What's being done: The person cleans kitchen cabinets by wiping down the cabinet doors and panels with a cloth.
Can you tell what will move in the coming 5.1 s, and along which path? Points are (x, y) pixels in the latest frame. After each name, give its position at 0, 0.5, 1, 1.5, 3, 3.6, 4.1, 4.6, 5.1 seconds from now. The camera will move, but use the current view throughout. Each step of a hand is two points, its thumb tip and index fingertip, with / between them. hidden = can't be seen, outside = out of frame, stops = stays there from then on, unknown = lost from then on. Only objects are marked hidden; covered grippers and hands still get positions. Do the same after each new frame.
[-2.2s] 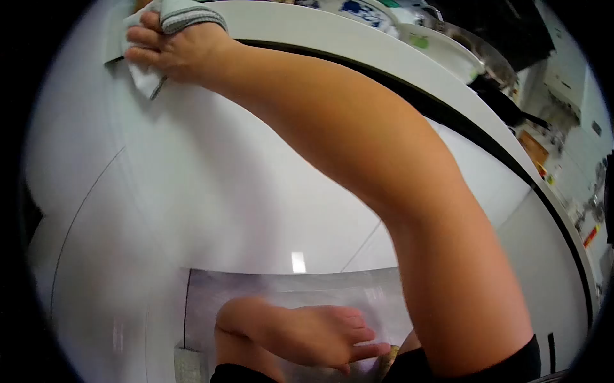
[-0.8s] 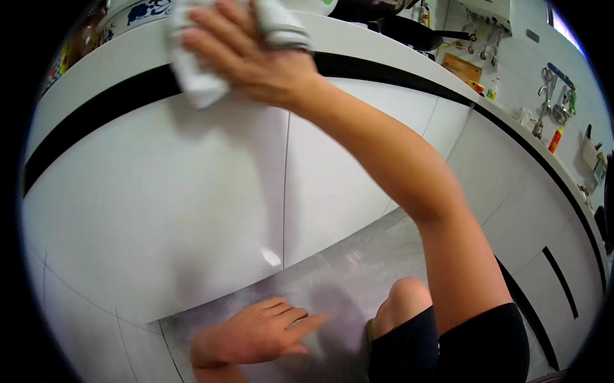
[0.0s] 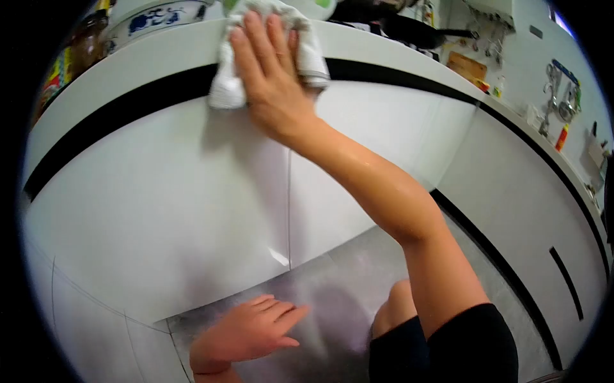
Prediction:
white cleaning cloth: (269, 56) (374, 74) (221, 252) (245, 260) (179, 194) (107, 201) (148, 272) (154, 293) (160, 308)
left hand: (298, 348)/(304, 311) (263, 343)/(271, 309) (175, 265)/(179, 233) (239, 257)/(247, 225) (278, 372)/(284, 359) outside outside outside outside
right hand: (248, 73)/(238, 37) (379, 80)/(382, 45) (243, 220)/(214, 208) (269, 264)/(262, 244) (177, 216)/(153, 192) (100, 218)/(75, 198) (168, 286)/(144, 299) (72, 267)/(54, 258) (168, 324)/(157, 322)

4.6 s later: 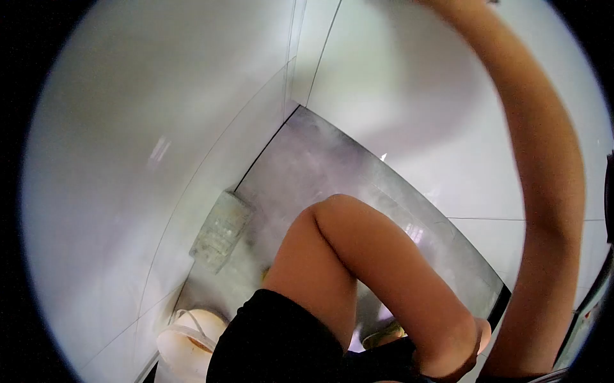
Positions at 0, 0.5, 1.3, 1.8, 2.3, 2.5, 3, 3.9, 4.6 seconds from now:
white cleaning cloth: (362, 91) (326, 100) (497, 147) (496, 186) (486, 201) (452, 216) (589, 233) (605, 210) hidden
left hand: (432, 365)/(438, 360) (403, 356)/(406, 349) (401, 351)/(407, 347) outside/(468, 382) outside/(488, 379) (516, 372)/(491, 375) unknown

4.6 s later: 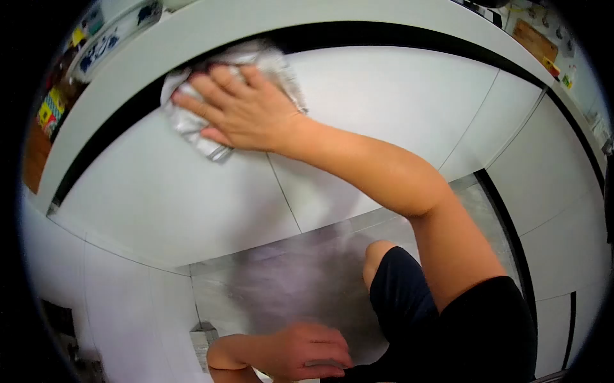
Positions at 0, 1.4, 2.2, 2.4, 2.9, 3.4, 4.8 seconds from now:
white cleaning cloth: (232, 98) (446, 73) (292, 144) (388, 109) (399, 93) (320, 216) hidden
left hand: (339, 371)/(348, 362) (210, 100)/(191, 82) (211, 98)/(195, 79) (213, 99)/(200, 78) (212, 99)/(199, 77) (209, 100)/(191, 78) (207, 99)/(186, 87)
right hand: (205, 134)/(180, 100) (425, 85)/(437, 52) (276, 177)/(262, 153) (360, 127)/(370, 93) (369, 97)/(400, 71) (329, 223)/(313, 223) (342, 153)/(351, 128)

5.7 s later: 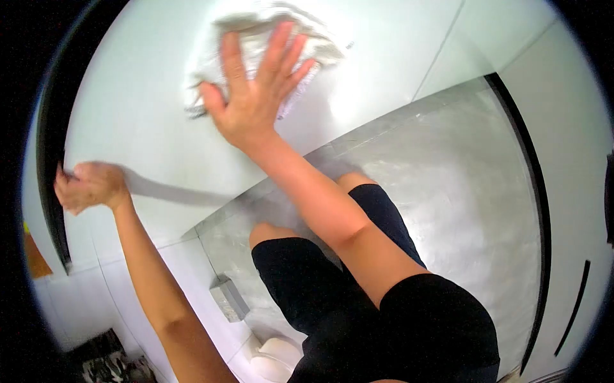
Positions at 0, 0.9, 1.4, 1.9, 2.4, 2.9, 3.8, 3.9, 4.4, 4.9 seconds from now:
white cleaning cloth: (261, 61) outside (396, 104) (457, 5) (465, 18) hidden hidden hidden hidden hidden
left hand: (79, 162)/(62, 161) (77, 165)/(62, 160) (78, 163)/(60, 165) (77, 168)/(60, 167) (77, 170)/(63, 170) (256, 78)/(246, 35) unknown
right hand: (204, 86)/(230, 34) (258, 1)/outside (397, 100)/(398, 98) outside (446, 11)/(472, 13) unknown

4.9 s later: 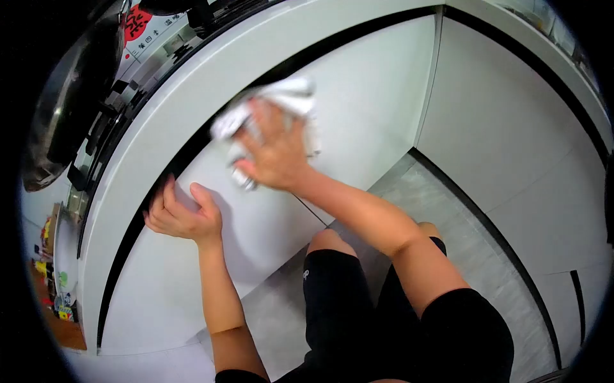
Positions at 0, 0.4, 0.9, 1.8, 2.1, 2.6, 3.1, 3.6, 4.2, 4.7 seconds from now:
white cleaning cloth: (267, 126) (394, 73) (328, 110) (358, 111) (348, 107) (361, 109) (370, 125) (356, 111) (351, 102) (324, 122)
right hand: (240, 160)/(234, 127) (378, 79)/(381, 61) (321, 122)/(319, 105) (367, 109)/(359, 83) (353, 113)/(344, 88) (362, 116)/(355, 94) (366, 130)/(377, 108) (345, 118)/(360, 91) (318, 117)/(329, 86) (313, 121)/(316, 97)

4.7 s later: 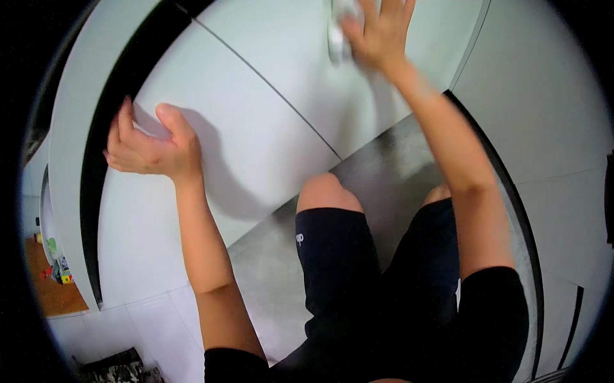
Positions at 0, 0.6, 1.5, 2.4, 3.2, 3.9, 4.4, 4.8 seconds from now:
white cleaning cloth: (347, 27) (342, 128) (380, 86) (417, 72) (420, 3) outside (460, 46) (433, 87)
left hand: (160, 104)/(133, 97) (173, 100)/(140, 95) (166, 103)/(132, 100) (166, 104)/(130, 104) (162, 106)/(132, 99) (158, 107)/(125, 105) (160, 107)/(122, 115) (160, 109)/(121, 113)
right hand: (332, 26)/outside (323, 130)/(339, 114) (360, 86)/(388, 74) (409, 68)/(429, 66) outside unknown

